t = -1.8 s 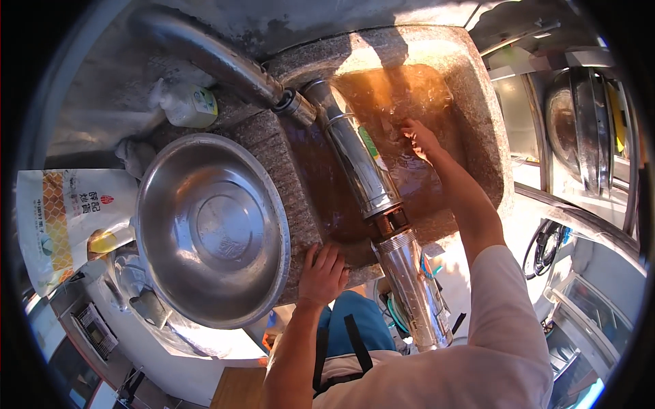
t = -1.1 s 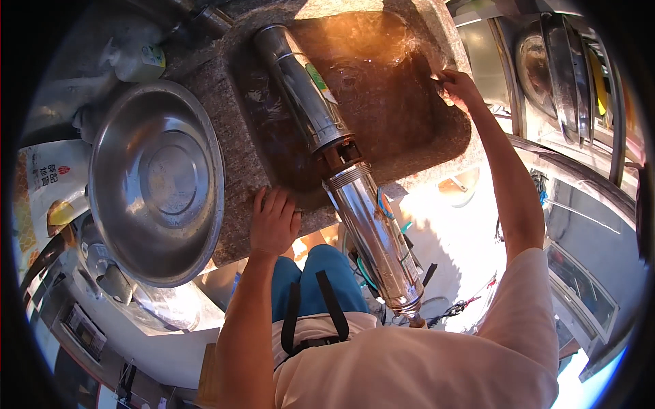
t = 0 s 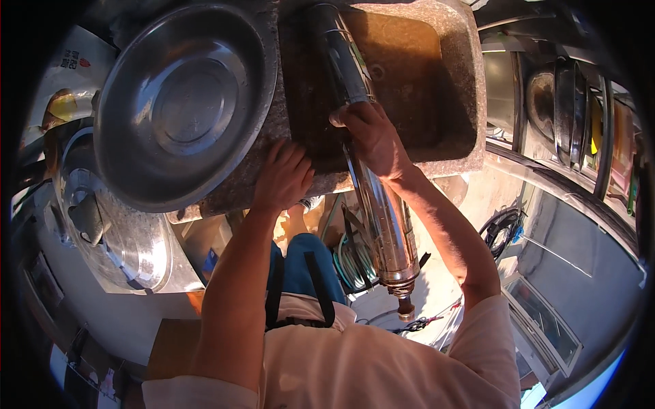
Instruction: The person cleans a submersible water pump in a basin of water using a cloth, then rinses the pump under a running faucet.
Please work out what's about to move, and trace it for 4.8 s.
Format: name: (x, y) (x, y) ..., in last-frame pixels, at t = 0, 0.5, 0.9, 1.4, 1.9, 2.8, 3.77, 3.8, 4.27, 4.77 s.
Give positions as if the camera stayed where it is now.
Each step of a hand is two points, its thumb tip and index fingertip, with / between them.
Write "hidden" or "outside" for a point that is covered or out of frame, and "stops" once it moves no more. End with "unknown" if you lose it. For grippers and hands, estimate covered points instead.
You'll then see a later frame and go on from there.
small tattered rag: (341, 118) (417, 107) (384, 118) (490, 135) (486, 149) (486, 149) (486, 149) (486, 149) (486, 149) hidden
left hand: (311, 171)/(306, 163) (314, 170)/(308, 162) (309, 171)/(306, 160) (304, 173)/(300, 162) (304, 177)/(301, 161) (306, 170)/(302, 157) (301, 96)/(295, 85) (302, 94)/(297, 84) (293, 153)/(285, 139) (307, 251)/(310, 234)
right hand: (356, 131)/(348, 116) (436, 94)/(426, 88) (384, 100)/(379, 100) (472, 128)/(479, 131) (373, 94)/(372, 83) (400, 86)/(398, 84) (231, 333)/(233, 331) (224, 329)/(225, 327) (228, 325)/(227, 324) (260, 343)/(259, 336)

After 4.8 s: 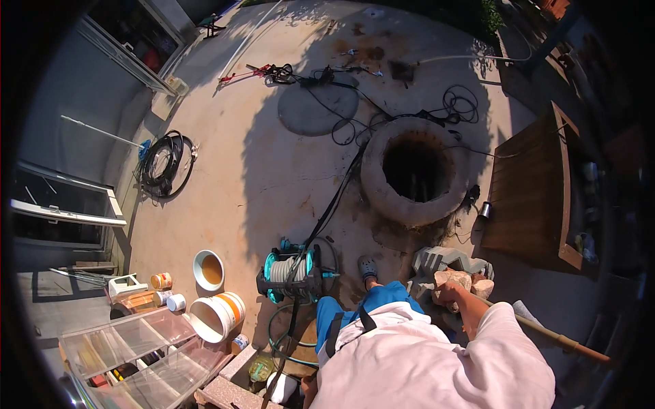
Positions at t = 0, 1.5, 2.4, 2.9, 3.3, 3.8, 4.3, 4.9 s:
brown-stained cleaning cloth: (376, 53) (376, 53) (376, 53) (376, 53) (376, 53) (376, 53) (384, 68) (386, 74)
left hand: (318, 374)/(310, 379) (200, 187)/(195, 188) (223, 44)/(223, 45) (265, 20)/(266, 22) (297, 10)/(300, 10) (313, 27)/(312, 28) (328, 41)/(322, 40) (325, 38)/(323, 39)
right hand: (439, 300)/(436, 297) (356, 185)/(356, 189) (283, 108)/(290, 114) (313, 84)/(316, 88) (331, 56)/(338, 61) (352, 53)/(357, 61) (385, 71)/(392, 80) (391, 81)/(393, 81)

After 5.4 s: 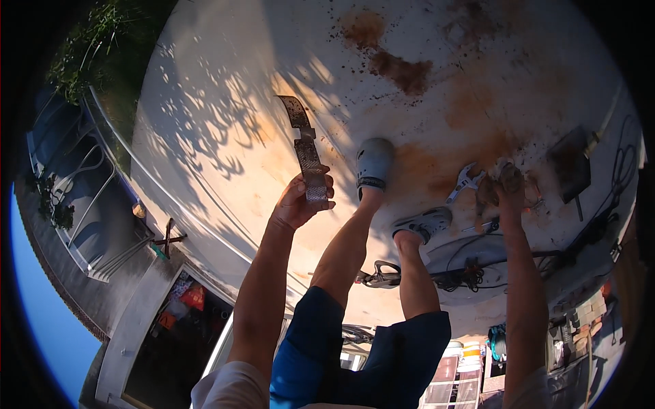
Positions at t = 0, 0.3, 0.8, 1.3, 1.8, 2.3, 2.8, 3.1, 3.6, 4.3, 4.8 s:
curved perforated metal strip: (305, 146) (335, 213) (290, 189) (452, 261) (463, 342) (486, 335) (527, 329) (538, 352) (557, 350) (557, 365) (527, 390)
brown-stained cleaning cloth: (501, 189) (495, 295) (383, 390) (272, 348) (285, 347) (310, 347) (377, 373) (430, 376) (481, 381) (485, 384) (487, 390)
left hand: (299, 185)/(326, 168) (327, 239)/(343, 215) (271, 226)/(264, 212) (358, 267)/(355, 256) (437, 341)/(435, 342) (465, 343)/(468, 337) (514, 342)/(520, 334) (527, 360)/(532, 354) (547, 355)/(551, 351) (558, 362)/(561, 359) (531, 386)/(532, 384)
right hand: (495, 183)/(511, 167) (484, 292)/(506, 276) (379, 383)/(392, 384) (272, 348)/(281, 348) (285, 347)/(291, 346) (311, 349)/(314, 346) (381, 374)/(381, 372) (431, 375)/(431, 373) (480, 378)/(478, 378) (486, 384)/(480, 385) (487, 390)/(483, 390)

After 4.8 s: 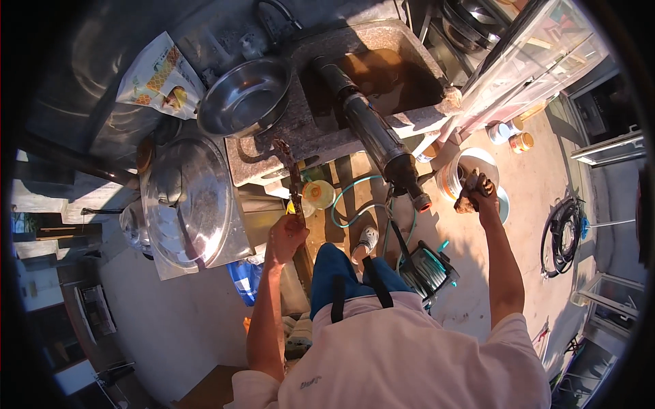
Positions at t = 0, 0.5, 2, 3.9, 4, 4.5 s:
curved perforated metal strip: (294, 179) (373, 50) (379, 97) (371, 85) (370, 86) (364, 91)
brown-stained cleaning cloth: (472, 191) (424, 102) (397, 93) (375, 84) (378, 85) (372, 94)
left hand: (306, 232)/(301, 220) (371, 84)/(365, 81) (371, 99)/(377, 102) (370, 86)/(375, 87) (370, 86)/(376, 87) (363, 89)/(368, 86)
right hand: (472, 194)/(478, 179) (422, 107)/(430, 93) (396, 102)/(395, 90) (373, 89)/(375, 79) (378, 89)/(379, 80) (373, 94)/(376, 89)

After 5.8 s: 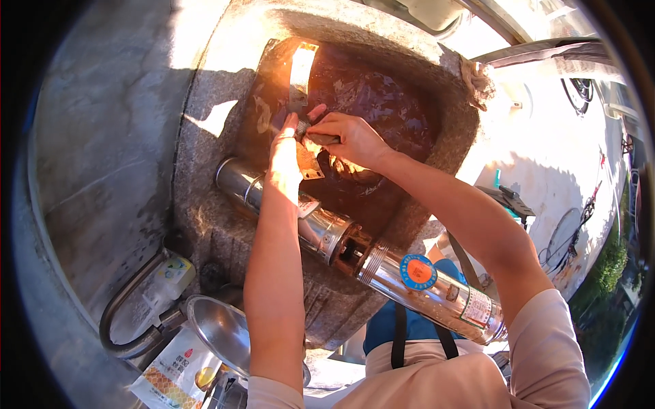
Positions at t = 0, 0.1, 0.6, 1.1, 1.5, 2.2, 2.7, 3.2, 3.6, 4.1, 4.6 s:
curved perforated metal strip: (299, 107) (295, 107) (278, 105) (284, 109) (293, 107) (285, 112) (282, 113) (288, 127) (307, 147) (320, 159) (309, 168)
brown-stained cleaning cloth: (333, 148) (311, 141) (313, 168) (353, 125) (314, 153) (309, 153) (335, 148) (352, 121) (311, 124) (327, 97) (358, 84)
left hand: (293, 113)/(319, 112) (289, 111)/(317, 111) (275, 109)/(291, 108) (271, 107)/(291, 104) (283, 111)/(299, 117) (276, 111)/(296, 117) (273, 107)/(286, 109) (275, 113)/(294, 117) (310, 133)/(314, 110) (323, 148)/(326, 112) (313, 155)/(314, 119)
right hand: (324, 146)/(312, 134) (309, 144)/(297, 131) (315, 174)/(302, 166) (356, 134)/(345, 117) (315, 161)/(301, 151) (311, 159)/(302, 148) (343, 150)/(328, 141) (347, 126)/(338, 111) (320, 129)/(304, 119) (330, 99)/(324, 86) (366, 95)/(355, 77)

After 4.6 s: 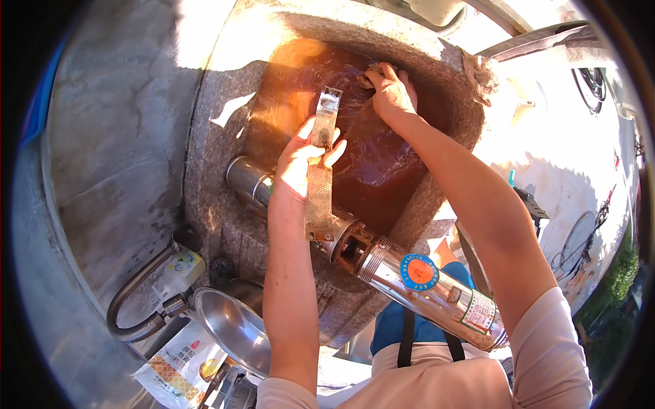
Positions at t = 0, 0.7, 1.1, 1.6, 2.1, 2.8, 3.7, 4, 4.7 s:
curved perforated metal strip: (320, 164) (325, 151) (323, 153) (327, 149) (330, 144) (328, 144) (314, 134) (320, 138) (325, 98)
brown-stained cleaning cloth: (370, 82) (335, 146) (331, 141) (327, 143) (370, 105) (331, 123) (341, 169) (388, 105) (360, 123)
left hand: (324, 151)/(326, 116) (316, 125)/(328, 114) (313, 128)/(323, 114) (318, 126)/(328, 121) (317, 124)/(320, 127) (318, 122)/(323, 124) (300, 114)/(306, 113) (312, 120)/(310, 116) (305, 118)/(302, 92)
right hand: (379, 93)/(368, 75) (338, 154)/(332, 149) (328, 144)/(324, 137) (332, 143)/(325, 137) (376, 110)/(374, 97) (336, 135)/(330, 132) (352, 178)/(343, 173) (388, 122)/(384, 112) (354, 88)/(344, 95)

